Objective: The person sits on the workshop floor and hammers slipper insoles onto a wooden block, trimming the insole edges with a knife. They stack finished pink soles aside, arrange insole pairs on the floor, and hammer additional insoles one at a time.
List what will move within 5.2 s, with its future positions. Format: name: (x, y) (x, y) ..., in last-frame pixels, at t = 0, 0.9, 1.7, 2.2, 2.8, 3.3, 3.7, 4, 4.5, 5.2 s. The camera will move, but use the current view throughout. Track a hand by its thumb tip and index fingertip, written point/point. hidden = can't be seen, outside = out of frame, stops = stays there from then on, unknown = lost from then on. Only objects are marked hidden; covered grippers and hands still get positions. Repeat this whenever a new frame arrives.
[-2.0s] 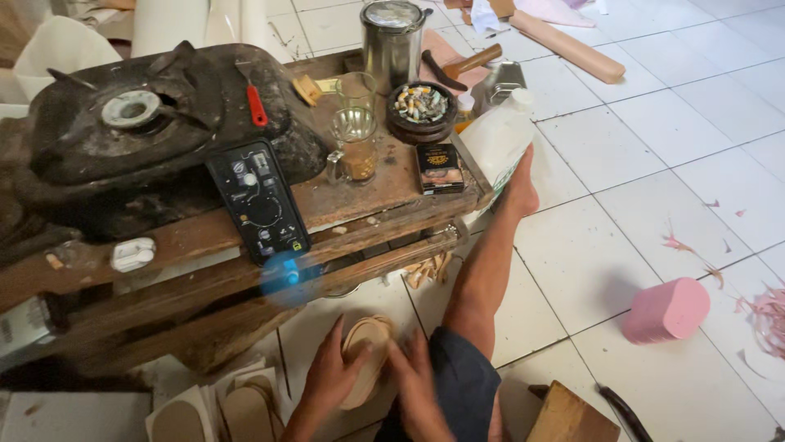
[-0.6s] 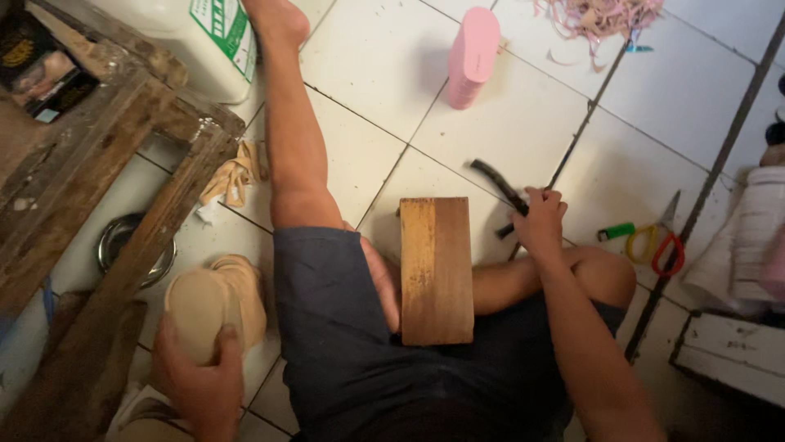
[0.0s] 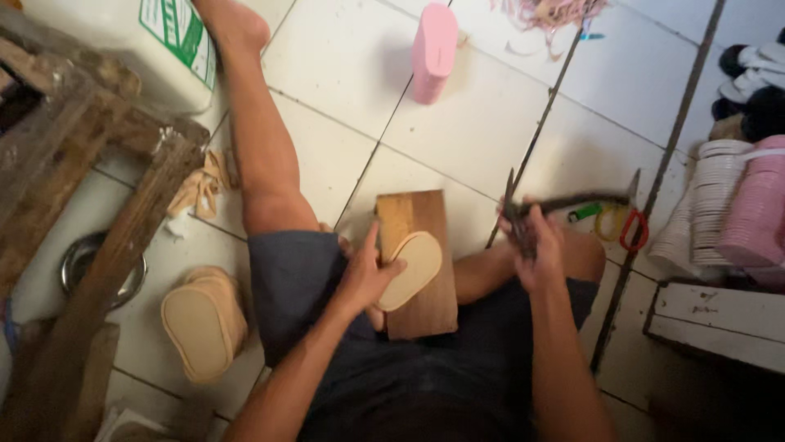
tan insole with pink edge: (410, 269) (427, 271) (412, 261) (423, 267) (419, 273) (417, 277) (418, 278) (422, 282) (424, 292) (419, 296)
dark cobbler's hammer: (540, 209) (486, 314) (470, 270) (407, 199) (434, 235) (443, 253) (444, 250) (443, 238) (449, 247) (448, 248)
wooden block: (417, 263) (437, 272) stops
left hand: (404, 267)/(376, 222) (428, 260)/(420, 223) (404, 259)/(407, 241) (413, 259)/(409, 249) (414, 261)/(409, 256) (414, 261)/(406, 255) (412, 263)/(405, 256) (410, 261)/(404, 258) (409, 265)/(405, 256) (409, 261)/(404, 251)
right hand: (535, 201)/(521, 196) (456, 314)/(453, 304) (452, 287)/(476, 293) (425, 229)/(440, 224) (432, 255)/(455, 256) (435, 266)/(455, 270) (437, 271)/(460, 276) (432, 264)/(458, 274) stops

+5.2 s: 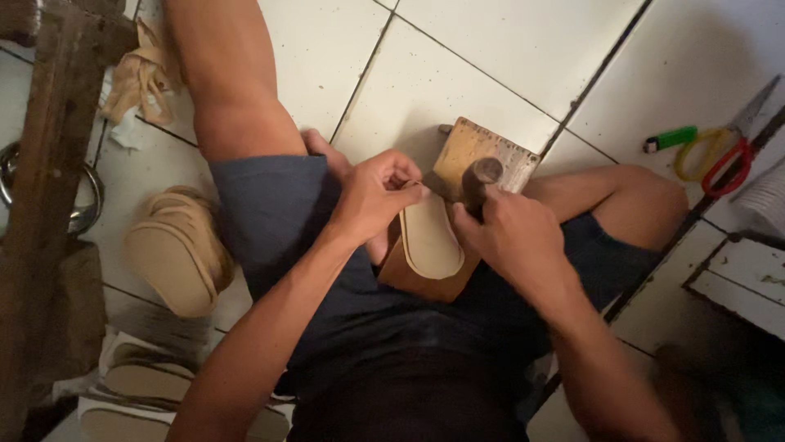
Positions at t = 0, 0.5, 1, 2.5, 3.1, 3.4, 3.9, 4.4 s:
tan insole with pink edge: (430, 235) (422, 232) (412, 230) (417, 213) (418, 221) (421, 214) stops
dark cobbler's hammer: (476, 190) (484, 174) (482, 165) (479, 153) (473, 192) (467, 170) (474, 194) (477, 197)
right hand: (455, 203)/(485, 207) (460, 197)/(495, 204) (459, 193)/(489, 200) (463, 183)/(492, 182) (461, 200)/(489, 209) (454, 185)/(487, 192) (457, 201)/(471, 191) (463, 212)/(482, 207)

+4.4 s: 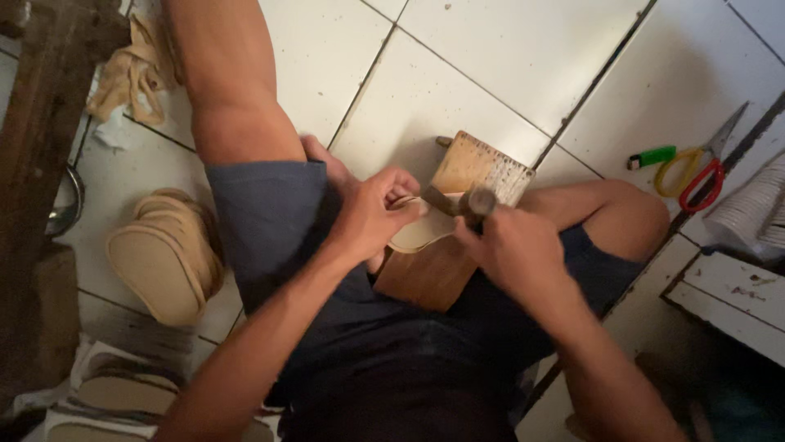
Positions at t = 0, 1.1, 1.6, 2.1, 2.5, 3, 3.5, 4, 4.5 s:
tan insole with pink edge: (421, 226) (433, 226) (435, 236) (434, 238) (429, 240) (418, 238) (410, 235) (410, 230) (418, 220)
dark cobbler's hammer: (472, 209) (475, 187) (471, 207) (480, 190) (483, 188) (479, 175) (483, 185) (484, 195) (478, 177)
left hand: (421, 209)/(414, 191) (426, 201)/(421, 194) (422, 202)/(416, 191) (418, 212)/(411, 195) (417, 208)/(411, 192) (423, 202)/(419, 192) (428, 194)/(422, 189) (424, 203)/(417, 191) (420, 208)/(416, 197)
right hand: (459, 223)/(476, 218) (453, 210)/(485, 220) (454, 218)/(485, 226) (457, 212)/(488, 216) (456, 211)/(489, 216) (454, 204)/(489, 208) (457, 208)/(487, 216) (462, 214)/(488, 219) (464, 203)/(491, 204)

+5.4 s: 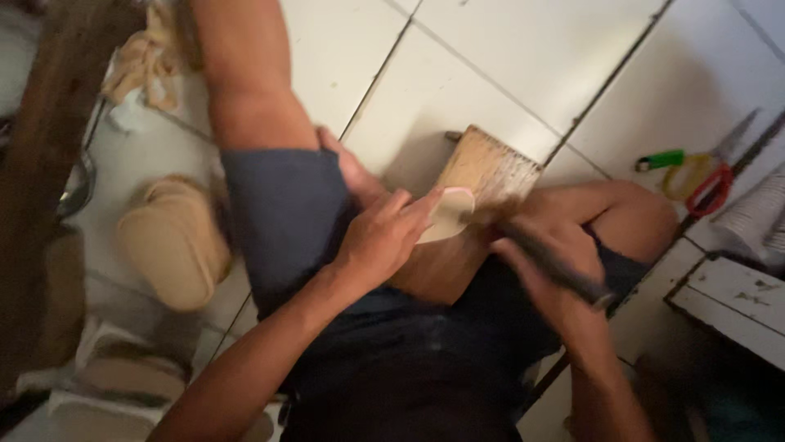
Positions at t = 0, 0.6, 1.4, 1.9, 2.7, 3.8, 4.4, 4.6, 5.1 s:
tan insole with pink edge: (442, 215) (432, 214) (432, 217) (436, 214) (417, 183) (427, 175) (381, 56) stops
dark cobbler's hammer: (540, 255) (535, 234) (465, 216) (504, 233) (490, 250) (439, 264) (447, 254) (442, 251) (428, 278)
left hand: (425, 221)/(435, 185) (431, 216)/(422, 177) (431, 213)/(427, 176) (427, 212)/(422, 186) (415, 191)/(398, 186) (423, 174)/(415, 166) (399, 140)/(392, 114) (406, 152)/(404, 130) (408, 156)/(406, 138)
right hand: (502, 244)/(516, 218) (508, 244)/(516, 217) (464, 237)/(463, 232) (491, 252)/(479, 261) (484, 265)/(477, 254) (454, 285)/(451, 252) (448, 275)/(450, 238) (443, 280)/(448, 229) (446, 276)/(425, 261)

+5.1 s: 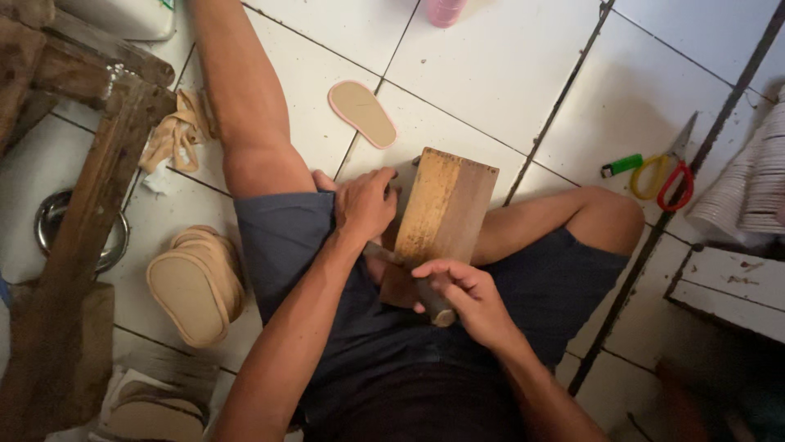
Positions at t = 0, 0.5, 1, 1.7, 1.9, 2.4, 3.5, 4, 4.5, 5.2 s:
dark cobbler's hammer: (421, 289) (422, 262) (430, 245) stops
right hand: (436, 285)/(416, 274) (401, 270)/(404, 250) (402, 257)/(409, 241) stops

